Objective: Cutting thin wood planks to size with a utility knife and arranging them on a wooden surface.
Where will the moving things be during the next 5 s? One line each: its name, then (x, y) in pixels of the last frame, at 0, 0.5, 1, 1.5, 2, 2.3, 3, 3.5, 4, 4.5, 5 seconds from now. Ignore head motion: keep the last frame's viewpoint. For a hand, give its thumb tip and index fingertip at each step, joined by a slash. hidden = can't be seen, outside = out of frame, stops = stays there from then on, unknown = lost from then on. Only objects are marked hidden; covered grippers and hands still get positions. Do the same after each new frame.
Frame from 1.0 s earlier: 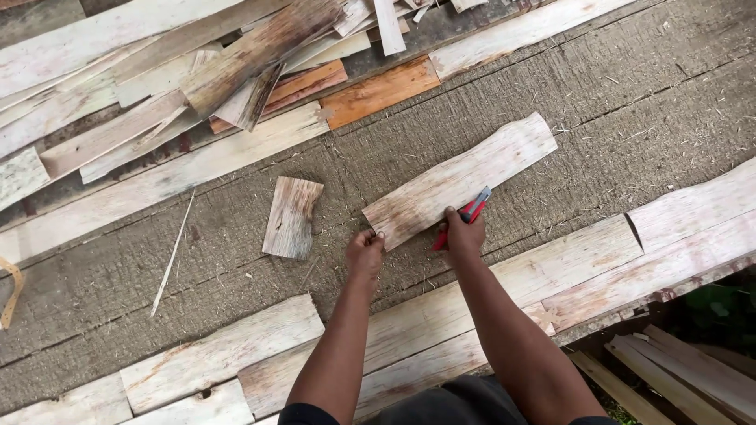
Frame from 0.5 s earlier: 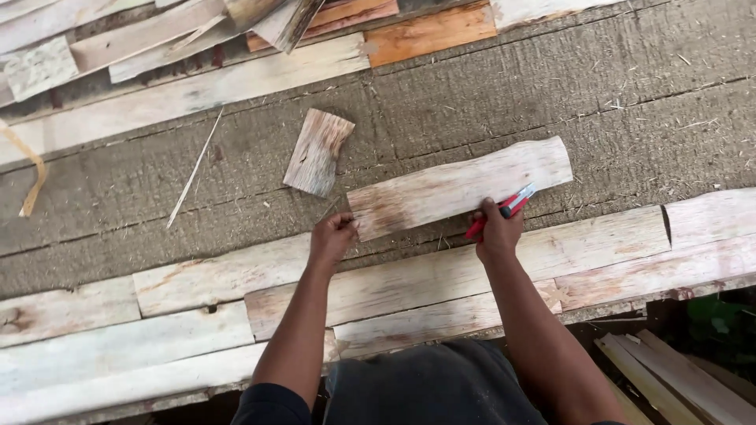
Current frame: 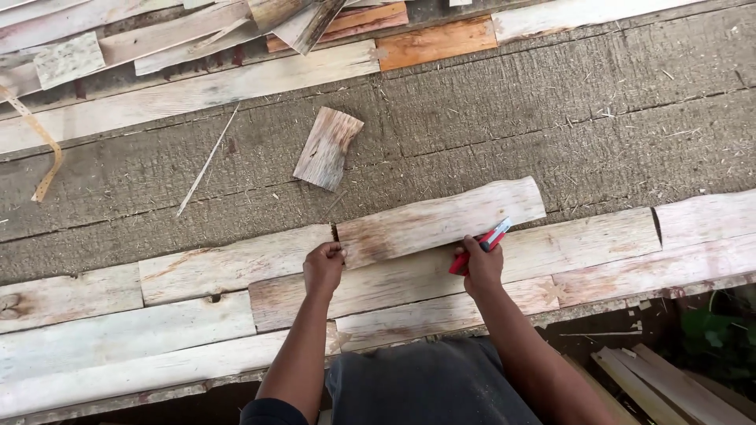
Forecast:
red utility knife: (482, 246) (497, 255) (544, 225) (544, 226) (545, 224) (542, 224) (548, 228) (546, 221) (545, 221) (543, 214) (558, 232)
left hand: (345, 252)/(343, 247) (342, 253)/(334, 246) (362, 259)/(349, 223) (363, 258)/(352, 226) (401, 265)/(389, 228) stops
right hand: (464, 235)/(476, 237) (480, 248)/(493, 251) (530, 226)/(544, 226) (529, 227)/(543, 229) (529, 229)/(544, 231) (528, 229)/(542, 232) (532, 226)/(544, 226) (522, 219)/(547, 224) (522, 219)/(546, 224) (518, 217)/(541, 223) (541, 225)/(553, 228)

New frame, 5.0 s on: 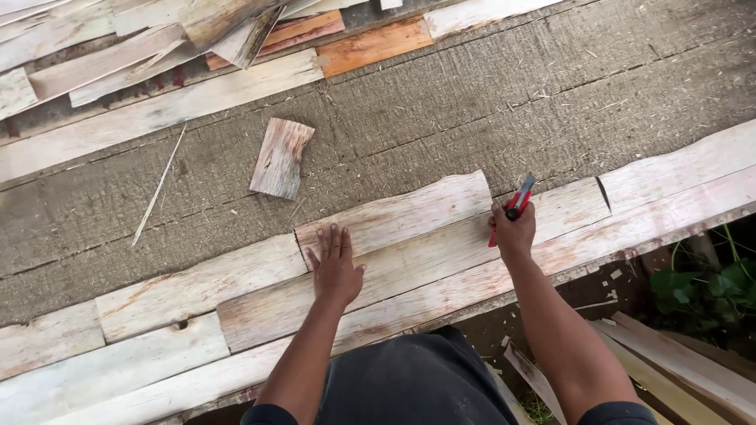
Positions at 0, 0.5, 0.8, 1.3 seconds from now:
red utility knife: (512, 209) (474, 213) (472, 212) (452, 199)
left hand: (364, 266)/(346, 230) (372, 277)/(354, 243) (370, 278)/(354, 245) (321, 250)/(315, 241)
right hand: (495, 205)/(507, 206) (463, 221)/(477, 219) (461, 222)/(475, 220) (436, 207)/(448, 204)

